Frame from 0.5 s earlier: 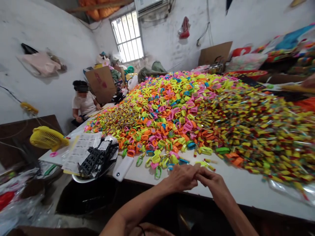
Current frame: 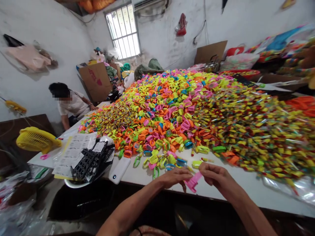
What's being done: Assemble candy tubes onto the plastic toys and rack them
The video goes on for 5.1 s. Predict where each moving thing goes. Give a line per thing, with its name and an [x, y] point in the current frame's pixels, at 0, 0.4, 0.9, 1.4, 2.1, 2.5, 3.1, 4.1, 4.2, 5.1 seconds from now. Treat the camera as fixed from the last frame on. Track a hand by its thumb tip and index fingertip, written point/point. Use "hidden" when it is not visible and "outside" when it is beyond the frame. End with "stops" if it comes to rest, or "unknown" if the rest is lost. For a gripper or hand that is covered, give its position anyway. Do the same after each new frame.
pink plastic toy watch: [194, 182] [192, 187] [193, 180] [187, 178] [186, 176] [190, 178] [195, 181] [182, 177] [184, 176] [184, 166]
left hand: [194, 176]/[196, 183] [197, 181]/[193, 187] [199, 184]/[192, 183] [188, 184]/[190, 185] [196, 184]/[190, 181] [202, 187]/[197, 182] [208, 191]/[202, 185] [194, 189]/[188, 182] [195, 189]/[189, 180] [189, 166]/[183, 166]
right hand: [198, 169]/[203, 177] [194, 172]/[201, 178] [197, 168]/[202, 173] [188, 171]/[190, 174] [192, 172]/[194, 182] [197, 177]/[200, 176] [207, 184]/[206, 181] [186, 173]/[185, 180] [188, 173]/[186, 178] [189, 158]/[190, 163]

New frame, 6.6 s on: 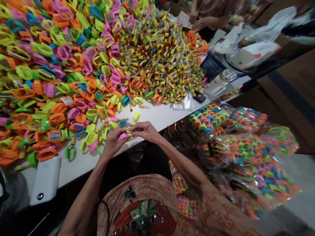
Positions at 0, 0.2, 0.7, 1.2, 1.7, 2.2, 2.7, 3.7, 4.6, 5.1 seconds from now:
yellow-capped candy tube: [130, 132] [132, 139] hidden hidden hidden hidden hidden hidden hidden hidden
yellow plastic toy watch: [136, 116] [136, 116] [136, 114] [130, 122] [127, 127] [128, 129] [126, 129] [125, 134] hidden hidden
yellow-capped candy tube: [143, 107] [143, 107] [142, 105] [140, 116] [136, 122] [134, 124] [134, 126] [127, 147] hidden hidden
left hand: [131, 134]/[128, 134] [133, 141]/[129, 142] [138, 116]/[135, 116] [137, 120]/[133, 120] [136, 126]/[131, 125] [135, 130]/[131, 127] [134, 129]/[132, 125] [127, 145]/[124, 133] [104, 144]/[107, 140] [103, 149]/[104, 143]
right hand: [129, 135]/[129, 132] [133, 143]/[130, 140] [144, 107]/[143, 108] [137, 118]/[135, 119] [135, 122]/[132, 125] [134, 124]/[131, 127] [131, 126]/[131, 127] [129, 139]/[130, 136] [138, 119]/[137, 117] [139, 119]/[138, 118]

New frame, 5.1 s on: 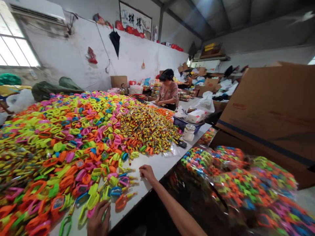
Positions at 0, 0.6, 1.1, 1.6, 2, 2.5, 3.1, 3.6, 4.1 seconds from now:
yellow plastic toy watch: hidden hidden hidden hidden hidden [118, 155] [119, 166] [119, 173] [118, 175]
yellow-capped candy tube: hidden hidden hidden hidden hidden hidden [132, 159] [126, 165] [125, 166]
left hand: [109, 210]/[110, 204] [90, 225]/[94, 217] [80, 227]/[80, 221] [112, 184]/[112, 180] [122, 160]/[122, 159] [121, 160]/[120, 162] [125, 163]/[119, 165] [121, 172]/[119, 172] [124, 172]/[120, 175]
right hand: [141, 172]/[140, 171] [140, 172]/[140, 171] [140, 172]/[140, 172] [136, 160]/[135, 158] [134, 159]/[133, 158] [131, 162]/[131, 159] [133, 162]/[132, 162] [125, 162]/[127, 164] [124, 166]/[123, 169]

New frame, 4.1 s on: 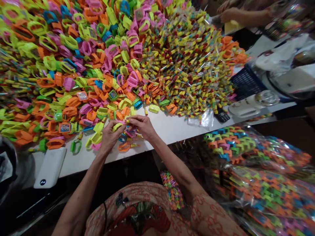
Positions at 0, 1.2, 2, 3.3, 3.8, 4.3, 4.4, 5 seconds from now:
yellow plastic toy watch: [118, 127] [120, 135] [119, 130] hidden hidden hidden hidden hidden
yellow-capped candy tube: [128, 121] [124, 129] hidden hidden hidden hidden hidden hidden
left hand: [126, 126]/[121, 126] [125, 132]/[122, 132] [125, 131]/[122, 128] [124, 131]/[123, 132] [129, 133]/[125, 136] [133, 124]/[127, 127] [133, 116]/[127, 117] [130, 111]/[125, 111]
right hand: [127, 122]/[125, 121] [125, 131]/[122, 131] [134, 117]/[135, 117] [127, 126]/[125, 124] [132, 132]/[130, 131] [140, 118]/[138, 116] [148, 107]/[146, 105] [144, 103]/[142, 102]

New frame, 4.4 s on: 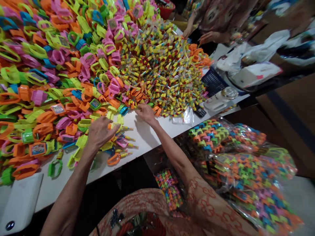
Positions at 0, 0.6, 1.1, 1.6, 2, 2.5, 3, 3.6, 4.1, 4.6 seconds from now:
yellow plastic toy watch: hidden [110, 120] [117, 135] [119, 137] [124, 142] hidden hidden hidden hidden hidden
yellow-capped candy tube: hidden [130, 111] [122, 130] [123, 133] [128, 140] hidden hidden hidden hidden hidden
yellow plastic toy watch: hidden hidden hidden hidden hidden [108, 115] [108, 125] [112, 135] [111, 140] [114, 142]
yellow-capped candy tube: hidden hidden hidden hidden hidden hidden [134, 110] [118, 132] [117, 134] [121, 137]
left hand: [120, 124]/[114, 126] [116, 120]/[111, 120] [123, 133]/[119, 134] [124, 137]/[122, 134] [129, 143]/[126, 145] [111, 116]/[107, 118] [114, 124]/[109, 123] [115, 137]/[114, 135] [115, 141]/[117, 142] [116, 146]/[117, 147]
right hand: [134, 113]/[133, 111] [129, 110]/[128, 109] [121, 130]/[121, 133] [123, 134]/[120, 136] [127, 143]/[131, 141] [137, 106]/[136, 105] [134, 113]/[134, 111] [117, 136]/[119, 131] [117, 137]/[120, 134] [118, 142]/[118, 138]

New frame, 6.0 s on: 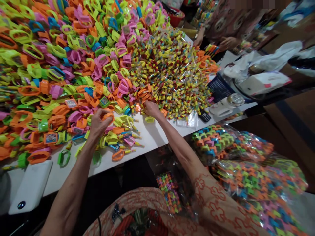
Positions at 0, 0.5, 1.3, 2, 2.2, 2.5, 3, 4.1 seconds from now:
orange plastic toy watch: [108, 116] [106, 129] [117, 134] [127, 141] [126, 135] [129, 143] [120, 131] [120, 131]
yellow-capped candy tube: [145, 105] [134, 110] [123, 128] [134, 136] [133, 133] [137, 143] hidden hidden
yellow-capped candy tube: hidden hidden hidden hidden hidden hidden [139, 118] [132, 119]
left hand: [113, 117]/[110, 115] [111, 131]/[110, 127] [124, 133]/[122, 130] [134, 141]/[131, 141] [132, 135]/[130, 135] [139, 144]/[136, 144] [106, 122]/[103, 122] [109, 124]/[109, 121]
right hand: [147, 109]/[145, 106] [131, 111]/[132, 110] [123, 130]/[124, 131] [134, 139]/[136, 140] [132, 136]/[136, 136] [138, 146]/[141, 144] [136, 121]/[136, 118] [129, 121]/[129, 115]

